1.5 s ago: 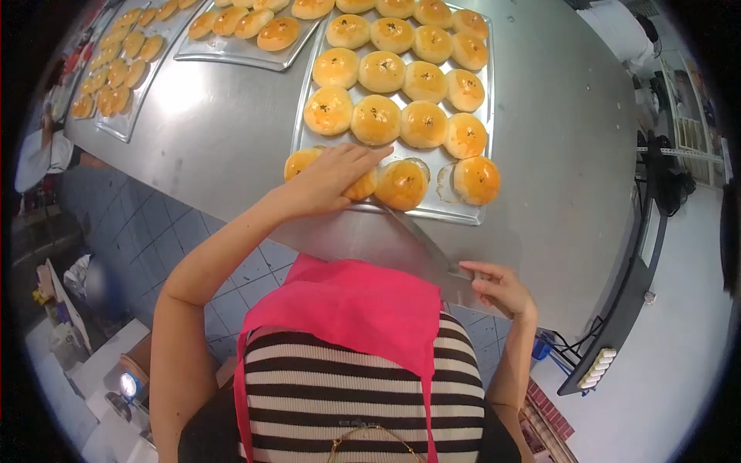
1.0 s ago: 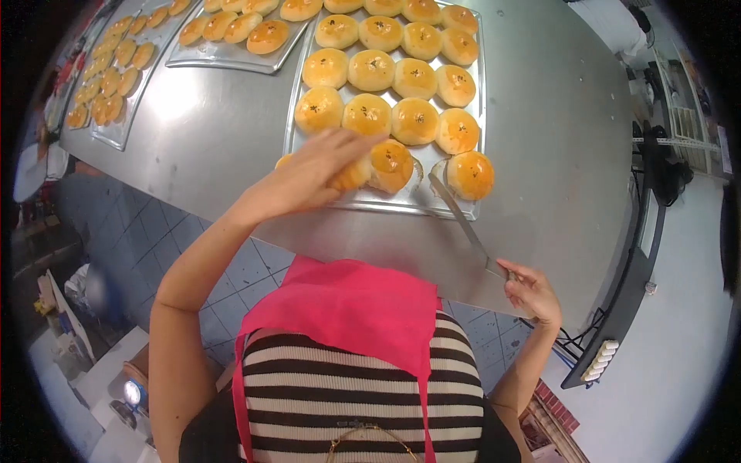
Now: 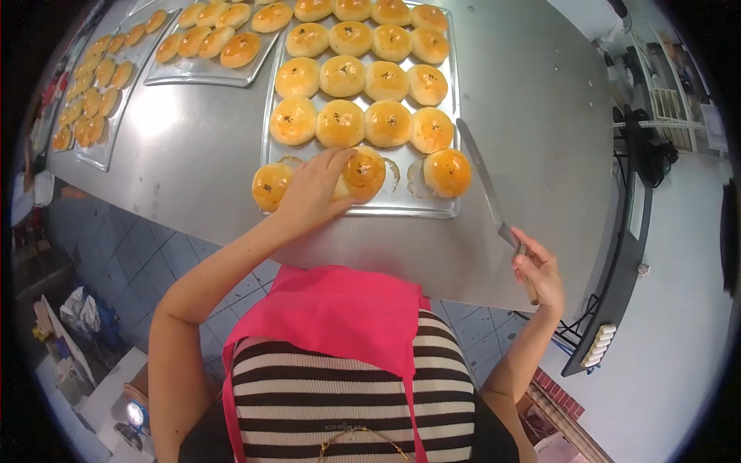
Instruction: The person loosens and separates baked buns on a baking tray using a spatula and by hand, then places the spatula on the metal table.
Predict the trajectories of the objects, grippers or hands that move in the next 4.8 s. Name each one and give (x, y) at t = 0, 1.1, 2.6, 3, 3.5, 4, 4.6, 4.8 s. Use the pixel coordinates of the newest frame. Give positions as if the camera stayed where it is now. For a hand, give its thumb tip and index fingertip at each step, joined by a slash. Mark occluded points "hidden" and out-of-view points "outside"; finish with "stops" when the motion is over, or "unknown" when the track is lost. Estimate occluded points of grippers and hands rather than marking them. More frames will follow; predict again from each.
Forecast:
metal offset spatula: (497, 214) (510, 225) (509, 190) (471, 152) (490, 162) (476, 145) (448, 149) (443, 143)
golden glazed bun: (447, 172) (453, 171) (419, 202) stops
golden glazed bun: (432, 130) (432, 130) (432, 130) (432, 130) (432, 130) (432, 130) (418, 136) (415, 129)
left hand: (354, 200)/(350, 149) (447, 210)/(478, 175) (419, 144)/(423, 106) (416, 149)/(430, 109) (270, 73)/(269, 59) (260, 135)/(262, 99) stops
right hand: (513, 258)/(512, 232) (526, 256)/(532, 249) (535, 222)/(538, 216) (501, 185)/(504, 177) (528, 183)/(531, 177) (512, 156)/(511, 151) (467, 165)/(474, 156) (435, 152)/(448, 145)

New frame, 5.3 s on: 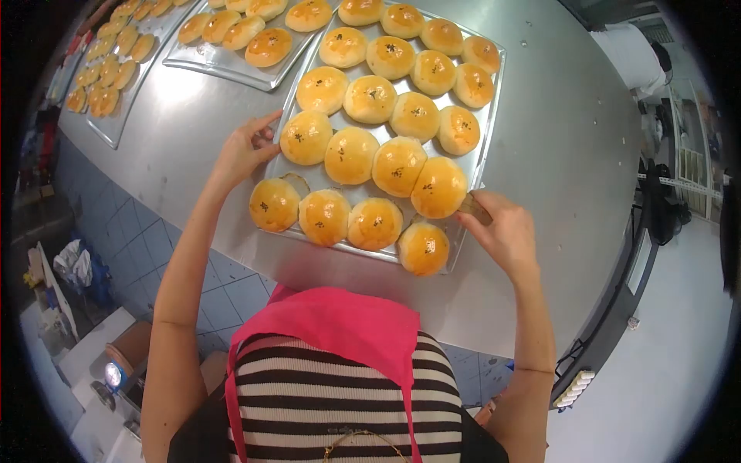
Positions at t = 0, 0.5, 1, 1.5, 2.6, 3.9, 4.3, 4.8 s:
metal offset spatula: (470, 205) (483, 212) (495, 217) (501, 227) (443, 125) (497, 189) (492, 190) (486, 198)
golden glazed bun: (398, 166) (409, 179) (423, 184) (430, 187) (419, 200) (409, 185) stops
golden glazed bun: (439, 188) (449, 197) (464, 203) (473, 212) (455, 202) (451, 223) stops
left hand: (275, 150)/(280, 112) (276, 151)/(280, 114) (274, 151)/(280, 115) (396, 205)/(427, 153) (411, 219)/(442, 197) (349, 155)/(367, 120) (351, 188)/(376, 133) (351, 186)/(378, 135)
right hand: (459, 217)/(476, 203) (491, 229)/(498, 212) (511, 238)/(516, 222) (520, 252)/(523, 236) (463, 193)/(473, 187) (530, 248)/(540, 229) (537, 241)/(545, 217) (540, 242)/(543, 219)

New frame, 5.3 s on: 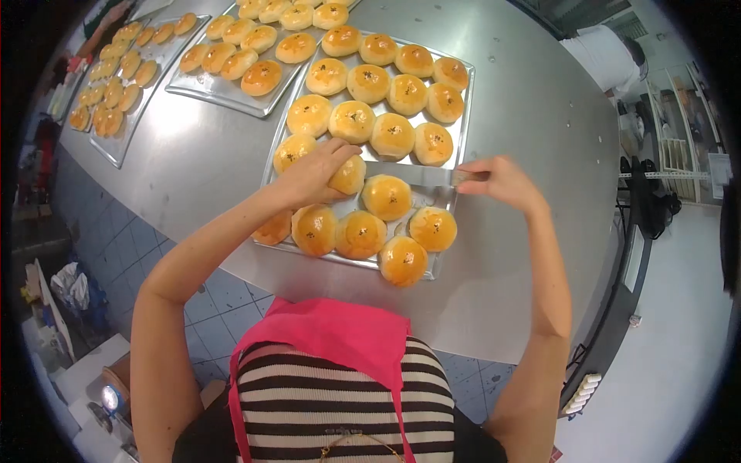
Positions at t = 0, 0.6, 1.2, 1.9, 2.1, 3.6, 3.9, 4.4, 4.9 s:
metal offset spatula: (423, 176) (388, 162) (365, 161) (359, 157) (358, 162) (470, 139) (519, 207) (496, 199) (466, 171)
golden glazed bun: (293, 153) (293, 153) (293, 153) (293, 162) (289, 172) (278, 155) stops
golden glazed bun: (346, 174) (346, 174) (346, 174) (336, 180) (335, 184) (347, 178) (332, 172) (326, 177) (326, 177)
left hand: (345, 193)/(358, 153) (254, 169)/(252, 139) (267, 180)/(267, 146) (294, 185)/(294, 137) (295, 192)/(291, 154) (341, 202)/(357, 161) (331, 199)/(343, 154) (266, 132)/(272, 114) (273, 131)/(280, 115)
right hand: (464, 190)/(462, 172) (438, 176)/(440, 161) (397, 175)/(400, 159) (406, 180)/(404, 154) (411, 184)/(406, 159) (518, 194)/(526, 172) (548, 250)/(554, 237) (533, 235)/(537, 222) (499, 200)/(501, 186)

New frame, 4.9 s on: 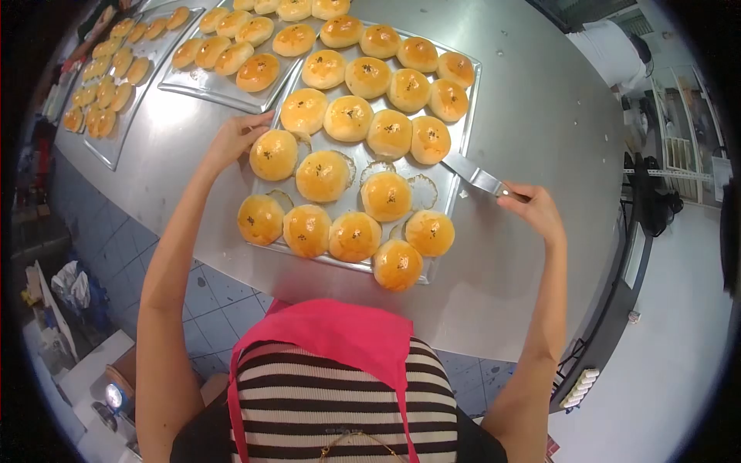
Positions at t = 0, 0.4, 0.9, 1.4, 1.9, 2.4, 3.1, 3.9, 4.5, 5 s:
metal offset spatula: (468, 170) (484, 187) (450, 162) (442, 147) (445, 170) (437, 171) (457, 177) (444, 148) (387, 126) (433, 110)
golden glazed bun: (303, 111) (303, 111) (303, 111) (297, 113) (305, 113) (294, 93) (288, 104) stops
golden glazed bun: (348, 118) (348, 118) (348, 118) (335, 112) (341, 123) (337, 107) (346, 128) (345, 139) (348, 136) (348, 150)
golden glazed bun: (390, 134) (390, 134) (390, 134) (372, 119) (380, 136) (370, 132) (390, 141) (384, 147) (386, 148) (414, 145)
golden glazed bun: (430, 140) (430, 149) (423, 146) (409, 131) (415, 151) (405, 153) (427, 156) (422, 161) (423, 170) (441, 179)
left hand: (266, 129)/(273, 112) (266, 131)/(272, 113) (267, 131)/(272, 114) (266, 116)/(268, 106) (311, 129)/(312, 95) (303, 94)/(294, 71) (293, 114)/(314, 97) (343, 160)/(356, 129) (354, 150)/(357, 125) (373, 135)/(382, 98)
right hand: (501, 202)/(503, 186) (528, 218)/(528, 203) (443, 171)/(449, 158) (434, 159)/(446, 143) (434, 181)/(445, 160) (425, 181)/(435, 165) (448, 185)/(457, 176) (475, 195)/(488, 183) (422, 161)/(423, 133) (445, 169)/(445, 154)

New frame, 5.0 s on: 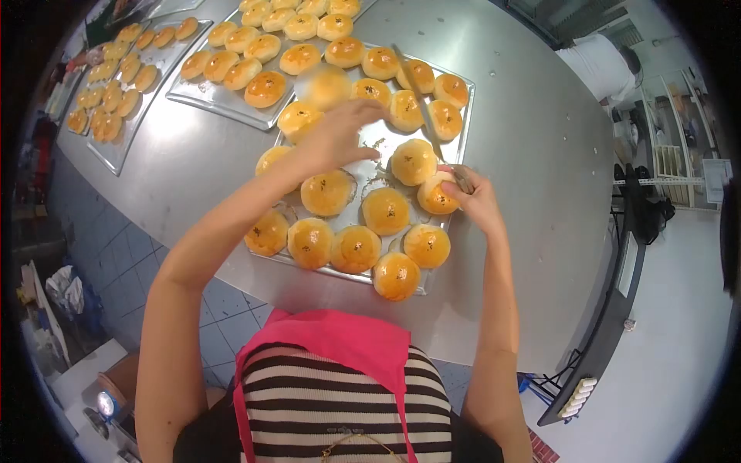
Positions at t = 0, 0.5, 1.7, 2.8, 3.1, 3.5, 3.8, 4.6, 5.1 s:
metal offset spatula: (431, 130) (467, 119) (463, 43) (512, 236) (480, 235) (493, 222) (502, 214) (497, 192) (477, 175)
metal baking tray of buns: (364, 161) (364, 161) (362, 154) (367, 204) (365, 211) (362, 213) (368, 222) stops
golden glazed bun: (357, 175) (362, 196) stops
golden glazed bun: (413, 162) (379, 158) (369, 244) stops
golden glazed bun: (439, 193) (444, 187) (380, 292) stops
left hand: (376, 153)/(385, 118) (397, 150)/(398, 144) (336, 131)/(349, 97) (239, 166)/(228, 139) (241, 147)/(238, 130) (240, 143)/(235, 128) (262, 147)/(248, 123) (405, 135)/(417, 131) (400, 135)/(419, 134)
right hand: (442, 185)/(442, 171) (453, 176)/(452, 165) (466, 78)/(466, 70) (504, 243)/(506, 245) (478, 260)/(483, 259) (506, 256)/(515, 246) (523, 246)/(530, 235) (529, 216)/(531, 205) (502, 190)/(503, 178)

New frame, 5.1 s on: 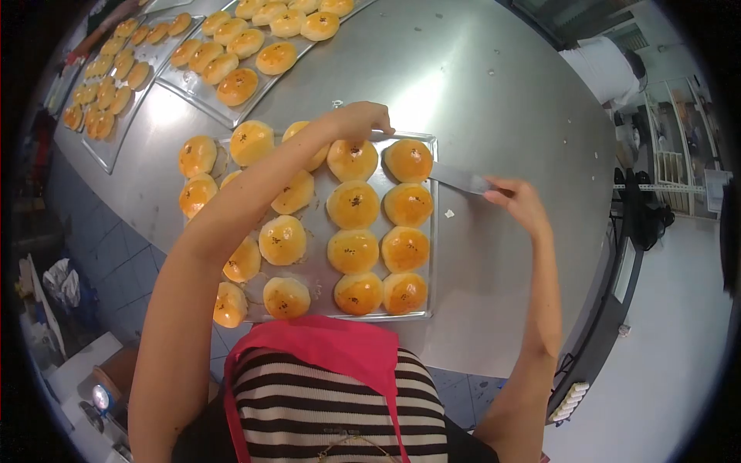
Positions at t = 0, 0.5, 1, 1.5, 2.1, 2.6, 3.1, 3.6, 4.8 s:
metal offset spatula: (456, 178) (446, 175) (473, 205) (487, 229) (487, 224) (476, 215) (477, 235) (492, 272) (481, 264)
golden glazed bun: (409, 160) (412, 169) (401, 153) (403, 142) stops
golden glazed bun: (408, 204) (408, 204) (408, 204) (408, 204) (408, 204) (406, 207) (420, 212) (420, 185) (412, 180)
golden glazed bun: (405, 249) (405, 249) (405, 249) (405, 249) (405, 249) (405, 249) (405, 249) (405, 249) (420, 246)
left hand: (365, 132)/(388, 131) (412, 186)/(428, 158) (407, 158)/(406, 133) (414, 141)/(403, 121) (338, 128)/(348, 126) (342, 137)/(353, 133) (416, 231)/(428, 194) (417, 209)/(427, 177) (414, 271)/(432, 232)
right hand: (486, 196)/(488, 182) (475, 199)/(481, 179) (509, 233)/(513, 216) (532, 253)/(532, 239) (533, 240)/(534, 229) (515, 233)/(519, 215) (513, 255)/(517, 242) (535, 290)/(539, 278) (524, 286)/(526, 273)

